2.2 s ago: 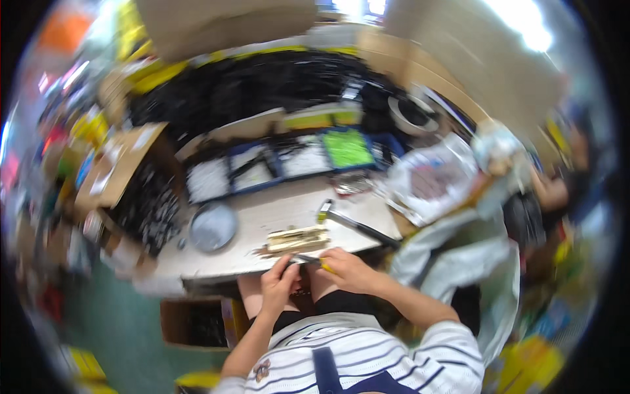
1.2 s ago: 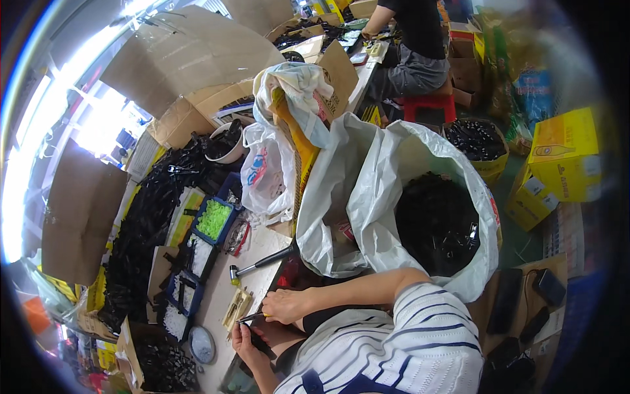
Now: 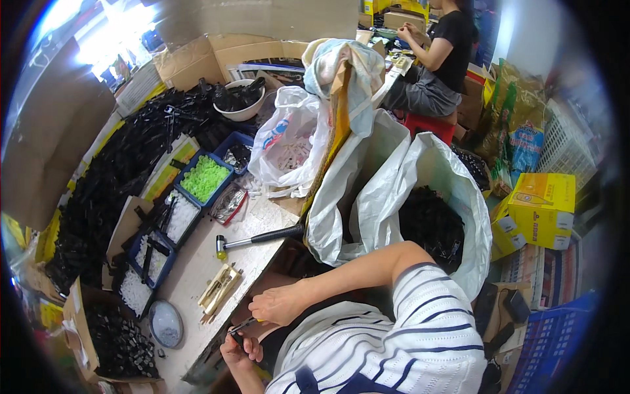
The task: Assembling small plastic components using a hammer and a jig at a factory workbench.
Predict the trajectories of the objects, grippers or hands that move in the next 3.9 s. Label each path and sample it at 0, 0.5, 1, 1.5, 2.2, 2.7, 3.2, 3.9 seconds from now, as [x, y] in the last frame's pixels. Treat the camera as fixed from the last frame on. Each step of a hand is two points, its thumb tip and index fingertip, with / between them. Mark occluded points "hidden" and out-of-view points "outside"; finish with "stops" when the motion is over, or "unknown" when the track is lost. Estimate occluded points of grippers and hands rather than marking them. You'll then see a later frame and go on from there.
yellow-handled pliers: [251, 320] [256, 307] [243, 297] [244, 292] [238, 302] [240, 300] [237, 295] [240, 300]
long black plastic housing: [239, 340] [243, 333] [232, 334] [223, 325] [229, 325] [232, 324] [229, 324] [224, 324]
left hand: [226, 337]/[239, 333] [231, 327]/[244, 320] [214, 319]/[223, 313] [229, 320]/[217, 316] [237, 323]/[227, 320] [239, 323]/[231, 321] [236, 321]/[229, 317] [228, 317]/[224, 309]
right hand: [268, 324]/[269, 317] [274, 315]/[271, 304] [258, 304]/[255, 297] [257, 298]/[259, 289] [258, 300]/[250, 290] [259, 295]/[252, 286] [256, 293]/[250, 285] [258, 304]/[254, 295]

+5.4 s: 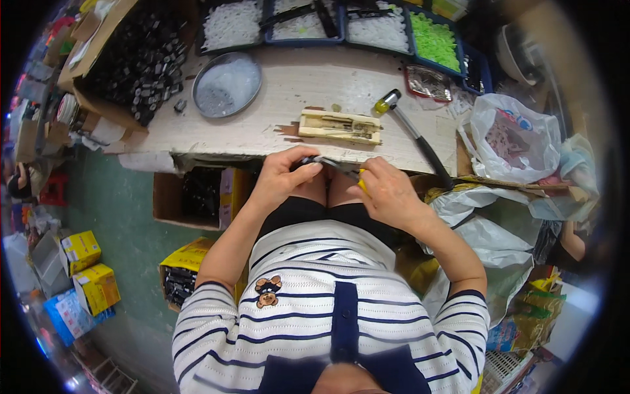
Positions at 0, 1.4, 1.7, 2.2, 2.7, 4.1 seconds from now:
yellow-handled pliers: [354, 176] [441, 116] stops
long black plastic housing: [287, 16] [279, 16] [293, 6] [341, 104] [360, 126] [340, 115]
small metal motor: [180, 105] hidden [158, 112] [176, 111] [263, 101] [318, 119]
left hand: [316, 169]/[318, 158] [184, 114]/[178, 111] [157, 116]/[162, 111] [171, 117]/[170, 109] [248, 108]/[252, 100] [313, 121]/[309, 120]
right hand: [354, 190]/[365, 181] [302, 26]/[293, 17] [303, 15]/[291, 6] [346, 128]/[334, 110] [309, 150]/[306, 122] [344, 111]/[333, 115]

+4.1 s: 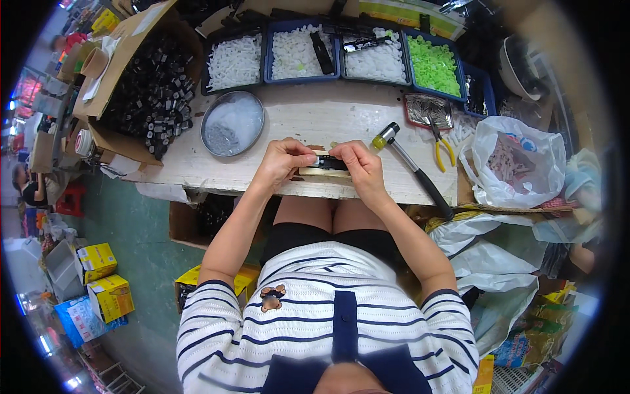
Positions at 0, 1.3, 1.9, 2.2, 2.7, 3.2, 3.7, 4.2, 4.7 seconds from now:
small white plastic gear: hidden hidden [312, 89] [335, 148] [333, 157] [327, 152] [323, 160] stops
thin metal axle pin: hidden hidden [411, 116] [353, 146] [336, 154] [330, 152] [326, 161] hidden hidden
left hand: [316, 158]/[312, 157] [298, 59]/[301, 56] [306, 85]/[313, 84] [331, 151]/[339, 142] [334, 162]/[336, 143] [325, 158]/[332, 147] [316, 155]/[317, 145] [325, 161]/[325, 147] [369, 72]/[363, 66]
right hand: [343, 149]/[334, 152] [423, 115]/[419, 110] [413, 116]/[415, 116] [359, 142]/[358, 142] [339, 154]/[341, 153] [334, 157]/[337, 152] [333, 162]/[333, 158] [371, 138]/[369, 133] [423, 116]/[419, 111]

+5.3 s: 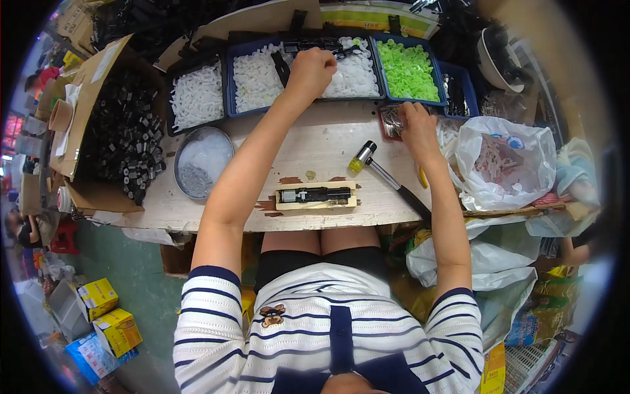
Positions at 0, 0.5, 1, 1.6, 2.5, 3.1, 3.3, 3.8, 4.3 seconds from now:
small white plastic gear: hidden [333, 63] [328, 178] [314, 184] [310, 191] [307, 196] stops
thin metal axle pin: hidden [395, 114] [330, 169] [315, 179] hidden hidden hidden hidden hidden
left hand: [330, 68]/[332, 64] [334, 65]/[333, 57] [324, 184]/[324, 176] [309, 187]/[310, 181] [311, 201]/[310, 187] [394, 96]/[392, 85] [386, 99]/[388, 91] [386, 89]/[392, 88] [399, 71]/[399, 71]
right hand: [407, 121]/[403, 113] [398, 110]/[398, 105] [336, 163]/[334, 154] [324, 186]/[322, 179] [346, 183]/[344, 178] [396, 125]/[395, 120] [399, 125]/[393, 122] [400, 127]/[395, 122] [408, 119]/[406, 112]

